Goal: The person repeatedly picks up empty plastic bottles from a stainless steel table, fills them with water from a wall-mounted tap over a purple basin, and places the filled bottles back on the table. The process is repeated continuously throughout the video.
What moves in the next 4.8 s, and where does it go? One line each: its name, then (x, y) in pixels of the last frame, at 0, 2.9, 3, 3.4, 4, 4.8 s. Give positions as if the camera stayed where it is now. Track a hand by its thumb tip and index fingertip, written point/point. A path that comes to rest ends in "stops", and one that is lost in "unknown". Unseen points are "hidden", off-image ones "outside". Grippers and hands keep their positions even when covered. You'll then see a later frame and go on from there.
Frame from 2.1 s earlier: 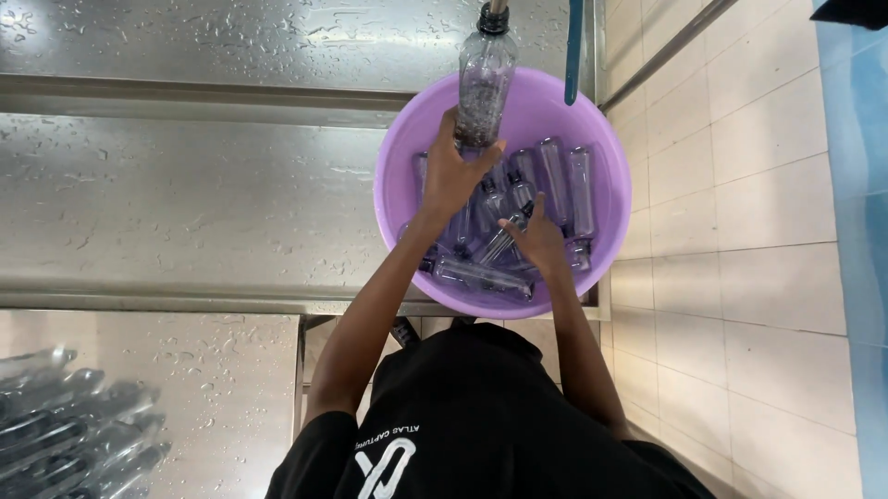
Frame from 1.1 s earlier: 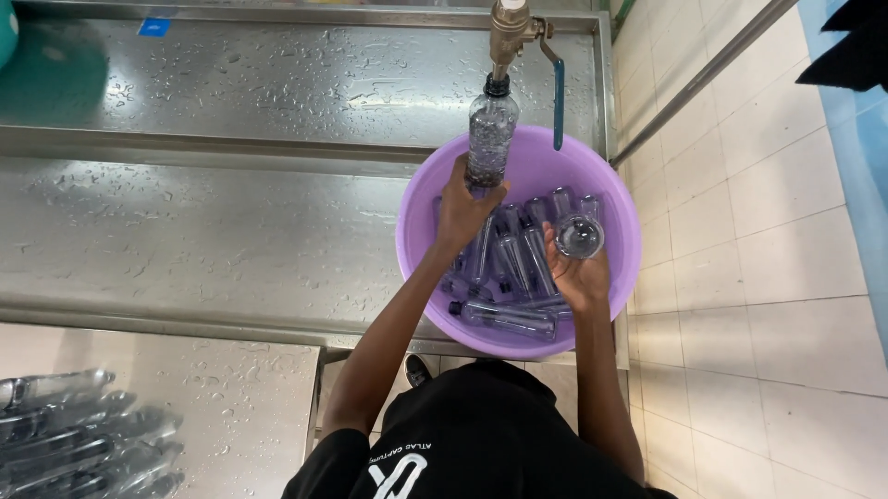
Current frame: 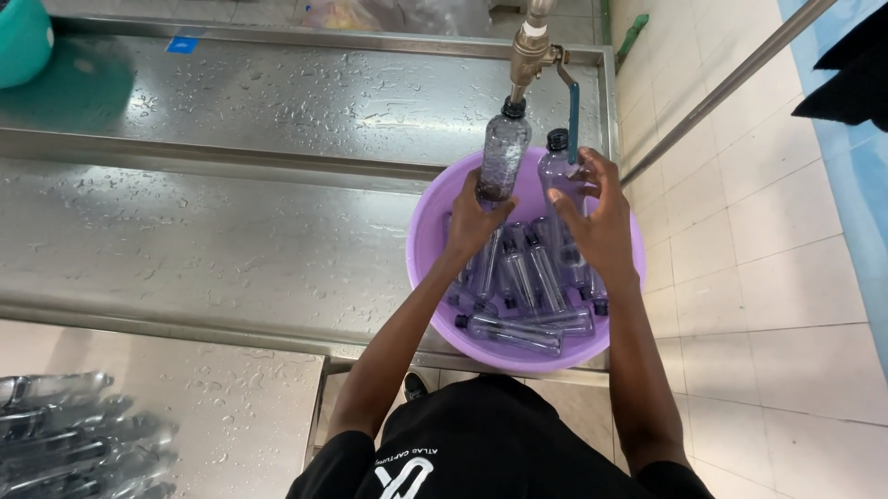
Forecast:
clear plastic bottle with black neck: (502, 154) outside outside hidden hidden hidden
clear plastic bottle with black neck: (563, 194) hidden (532, 176) (515, 175) (520, 163) (516, 164)
left hand: (523, 199)/(493, 168) outside outside (381, 293)/(388, 272) (541, 215)/(504, 179) (539, 213)/(503, 177)

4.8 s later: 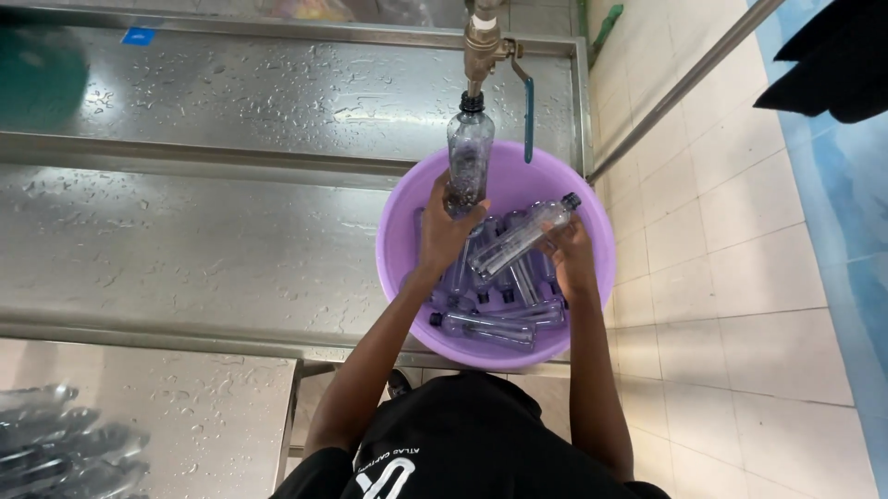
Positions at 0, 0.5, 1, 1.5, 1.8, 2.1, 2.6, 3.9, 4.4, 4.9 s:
clear plastic bottle with black neck: (469, 155) (466, 155) (469, 152) (469, 150) (468, 150) (469, 154) (440, 169) outside outside outside
clear plastic bottle with black neck: (523, 238) (548, 252) (533, 250) (528, 241) (532, 238) (537, 224) (503, 172) hidden hidden hidden
left hand: (493, 204)/(458, 168) (491, 204)/(454, 168) (490, 200)/(453, 163) (489, 196)/(456, 158) (488, 197)/(457, 159) (486, 200)/(456, 163) (463, 214)/(430, 181) outside outside outside
right hand: (544, 225)/(560, 211) (573, 223)/(551, 222) (545, 227)/(542, 212) (514, 235)/(560, 196) (524, 235)/(568, 200) (522, 225)/(570, 192) (485, 183)/(520, 136) unknown

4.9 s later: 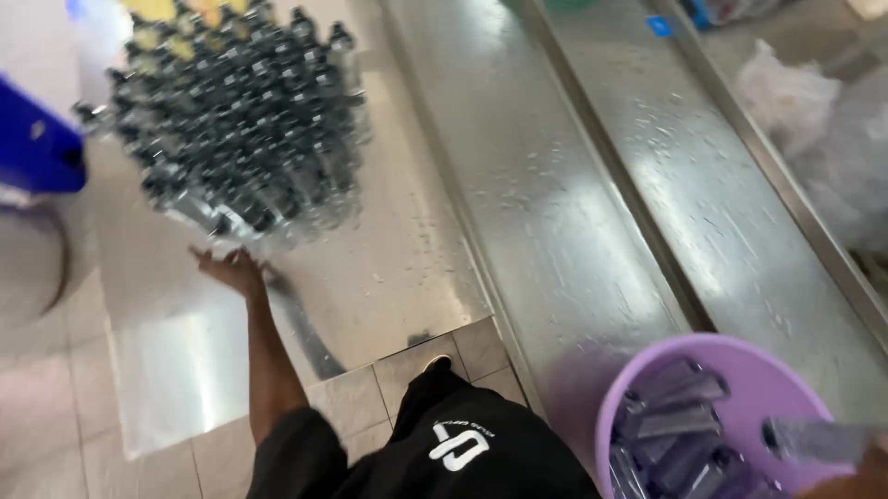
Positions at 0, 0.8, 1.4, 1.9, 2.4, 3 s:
left hand: (244, 247)/(200, 243) (790, 479)/(792, 403) outside/(835, 445) (833, 494)/(830, 443) (839, 498)/(836, 454) (848, 498)/(839, 448)

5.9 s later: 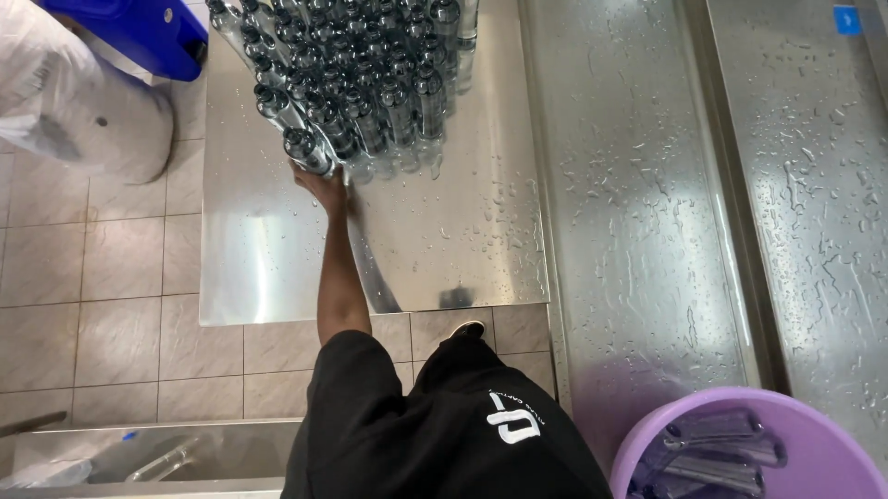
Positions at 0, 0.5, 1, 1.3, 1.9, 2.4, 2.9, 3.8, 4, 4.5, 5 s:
clear plastic bottle with black neck: (311, 152) (303, 127) (303, 138) hidden hidden hidden hidden hidden hidden hidden hidden
left hand: (341, 162)/(286, 154) (334, 147)/(277, 126) (343, 184)/(286, 176) (501, 247)/(448, 215) outside outside outside outside outside outside outside

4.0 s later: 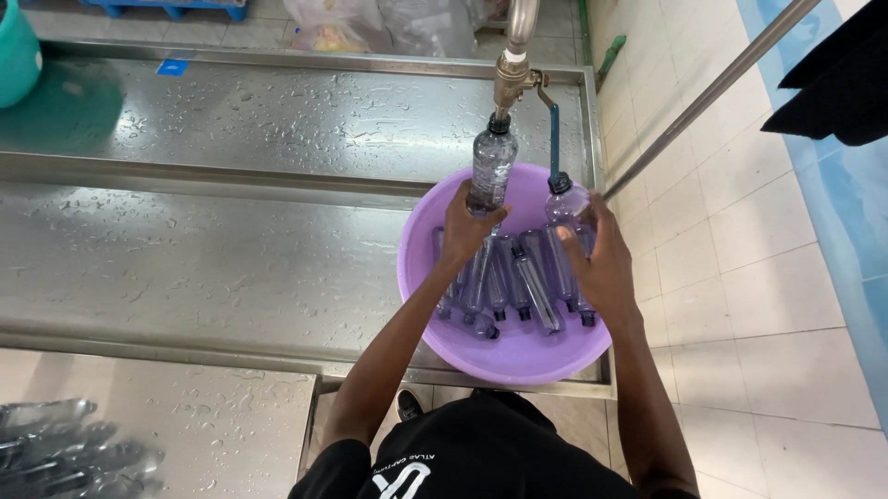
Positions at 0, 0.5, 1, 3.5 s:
clear plastic bottle with black neck: (491, 166) (491, 168) (486, 169) outside
clear plastic bottle with black neck: (576, 229) (555, 206) (544, 192) (500, 209)
left hand: (514, 207)/(489, 183) (512, 210)/(484, 182) (507, 213)/(482, 186) outside
right hand: (558, 231)/(592, 193) (557, 203)/(571, 176) (537, 196)/(564, 155) (513, 171)/(526, 165)

